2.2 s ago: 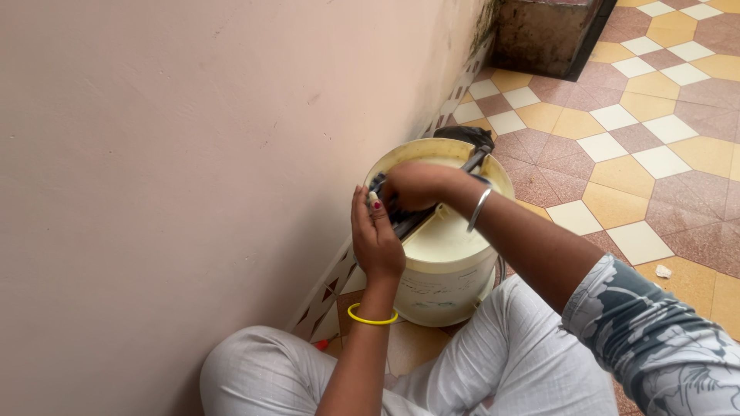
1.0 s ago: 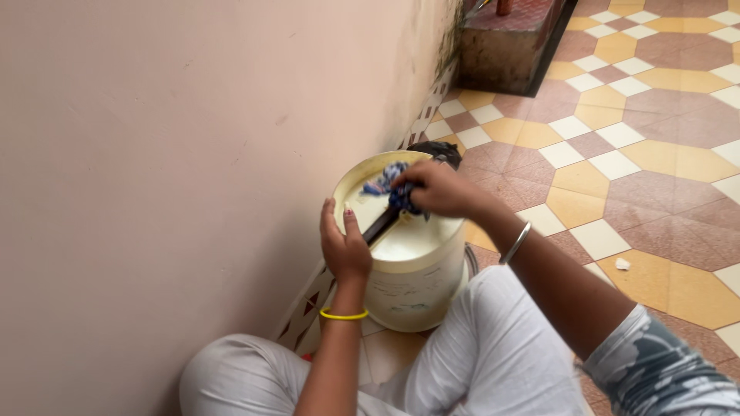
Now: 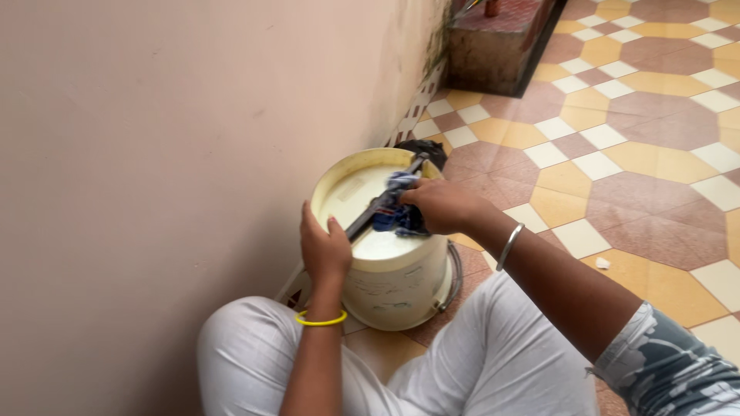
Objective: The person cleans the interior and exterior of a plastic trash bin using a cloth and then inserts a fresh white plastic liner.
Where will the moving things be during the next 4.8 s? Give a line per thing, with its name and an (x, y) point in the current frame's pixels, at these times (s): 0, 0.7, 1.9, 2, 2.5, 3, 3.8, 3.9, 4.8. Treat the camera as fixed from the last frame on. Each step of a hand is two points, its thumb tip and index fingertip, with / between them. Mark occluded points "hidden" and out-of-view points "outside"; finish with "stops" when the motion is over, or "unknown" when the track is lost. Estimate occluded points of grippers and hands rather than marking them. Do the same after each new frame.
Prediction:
cream pedal bin with grey lid: (385, 243) (384, 229) (396, 241) (397, 239) (399, 235) (394, 236) (396, 229) (395, 229) (400, 220)
blue checked cloth: (399, 210) (441, 217) (359, 154) (341, 185) (454, 147) (449, 190) (429, 232) (451, 220) (396, 245)
left hand: (331, 214)/(304, 199) (342, 231)/(311, 207) (347, 230)/(321, 210) (347, 231)/(321, 212) (348, 228)/(323, 208) (342, 221)/(317, 202) (344, 223)/(318, 198) (344, 222)/(318, 197) (364, 216)/(324, 191)
right hand: (427, 218)/(400, 202) (427, 236)/(445, 221) (344, 156)/(349, 156) (326, 186)/(325, 183) (425, 140)/(437, 149) (448, 177)/(458, 184) (412, 249)/(440, 234) (446, 217)/(465, 206) (404, 276)/(384, 260)

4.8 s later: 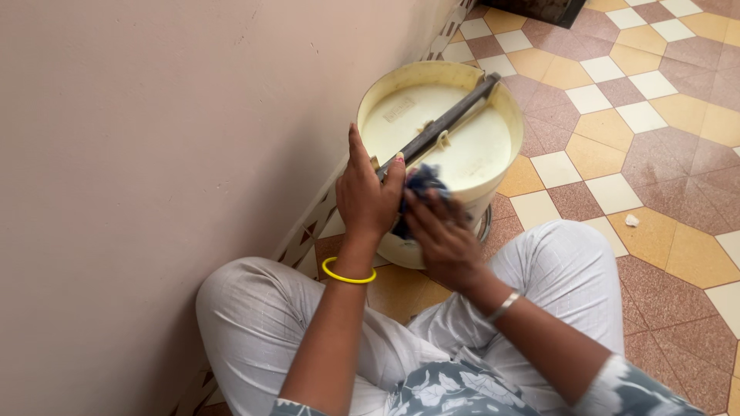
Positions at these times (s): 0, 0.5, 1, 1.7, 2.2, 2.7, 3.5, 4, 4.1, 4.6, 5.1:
blue checked cloth: (423, 194) (467, 200) (506, 186) (519, 142) (516, 142) (506, 170) (508, 149) (476, 186) (487, 186) (478, 196) (424, 246)
right hand: (428, 229)/(408, 210) (454, 229)/(452, 198) (491, 203)/(517, 173) (537, 131)/(520, 118) (531, 117)/(510, 124) (520, 155)/(505, 145) (533, 124)/(495, 137) (497, 177)/(488, 155) (510, 172)/(495, 155) (500, 174)/(514, 148) (464, 215)/(420, 213)

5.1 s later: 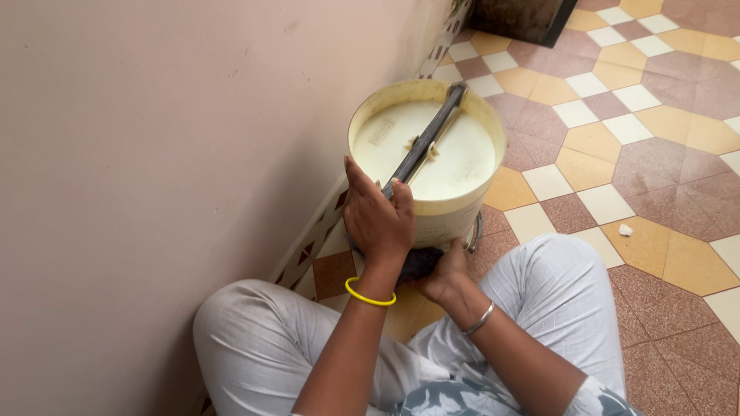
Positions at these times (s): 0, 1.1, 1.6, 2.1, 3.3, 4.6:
cream pedal bin with grey lid: (425, 176) (414, 188) (421, 180) (425, 184) (429, 180) (422, 178)
blue checked cloth: (419, 262) (494, 143) (484, 206) (485, 216) (482, 225) (494, 186)
left hand: (396, 182)/(343, 158) (372, 184)/(332, 151) (398, 177)/(336, 148) (394, 185)/(340, 149) (402, 183)/(343, 148) (335, 174)/(334, 174)
right hand: (456, 231)/(413, 230) (497, 141)/(491, 126) (492, 180)/(474, 182) (487, 193)/(468, 204) (507, 172)/(484, 181) (489, 151)/(483, 143)

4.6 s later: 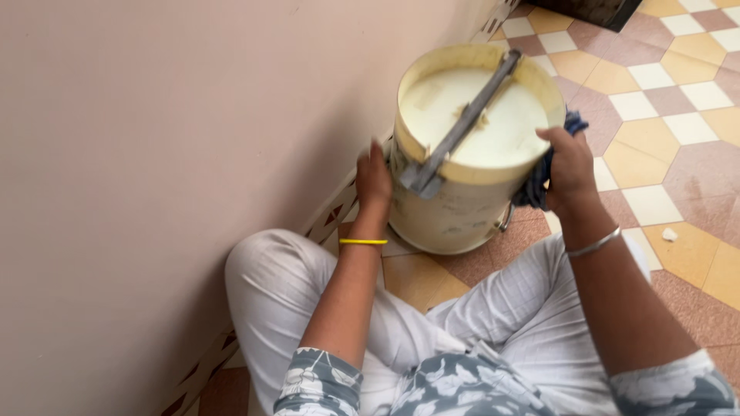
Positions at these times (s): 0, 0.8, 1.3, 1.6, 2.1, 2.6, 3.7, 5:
cream pedal bin with grey lid: (468, 153) (493, 154) (515, 129) (512, 118) (482, 155) (459, 151) (360, 253) (360, 253)
blue checked cloth: (546, 168) (598, 200) (618, 186) (597, 184) (537, 205) (483, 218) outside outside
left hand: (376, 141)/(374, 142) (383, 178)/(382, 186) (434, 47)/(437, 56) (507, 11)/outside (526, 126)/(546, 97) (449, 184)/(482, 168) outside outside
right hand: (547, 128)/(540, 120) (625, 154)/(608, 154) (638, 153)/(617, 160) (612, 145)/(593, 155) (556, 171)/(536, 174) (491, 179)/(481, 173) outside outside

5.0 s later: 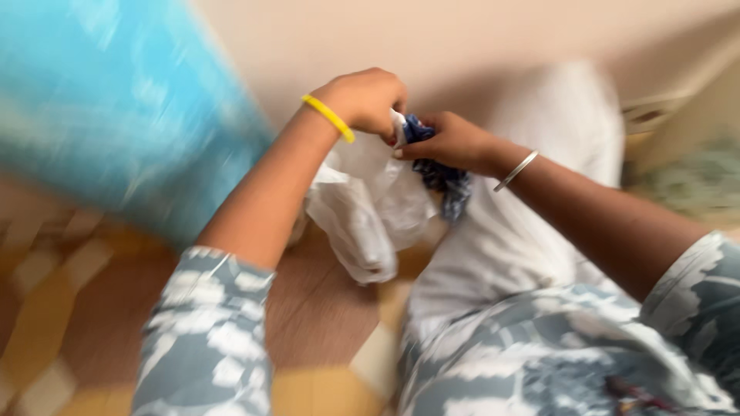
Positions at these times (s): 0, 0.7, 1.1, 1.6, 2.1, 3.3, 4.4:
cream pedal bin with grey lid: (694, 156) (694, 156) outside outside outside outside outside
blue checked cloth: (437, 168) outside outside outside outside outside outside
white plastic bag: (368, 206) outside outside outside stops
left hand: (388, 141)/(396, 115) outside outside outside outside outside outside
right hand: (399, 157)/(401, 139) outside outside outside outside outside outside

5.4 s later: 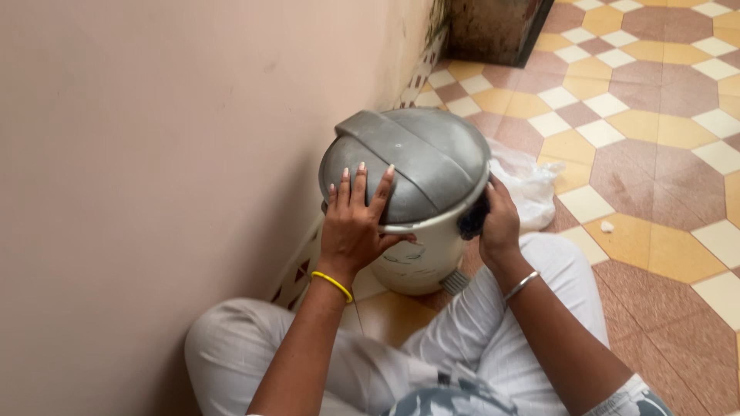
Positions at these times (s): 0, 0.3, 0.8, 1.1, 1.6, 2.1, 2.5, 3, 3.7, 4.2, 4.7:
cream pedal bin with grey lid: (408, 202) (410, 191) (414, 175) (420, 168) stops
blue checked cloth: (473, 216) (462, 178) (454, 184) (466, 229) (479, 230) (481, 227) (481, 226) (484, 226) (485, 220) (482, 227) (481, 226)
left hand: (418, 241)/(384, 169) (430, 190)/(392, 135) (444, 157)/(406, 123) (447, 159)/(407, 122) (452, 155)/(406, 116) (456, 156)/(411, 113) stops
right hand: (492, 185)/(477, 171) (437, 199)/(463, 171) (421, 198)/(450, 168) (465, 246)/(475, 219) (489, 235)/(472, 227) (495, 227)/(472, 225) (495, 234)/(470, 224) (492, 233)/(476, 225) (498, 224)/(481, 216) (492, 239)/(478, 228) (493, 233)/(475, 230)

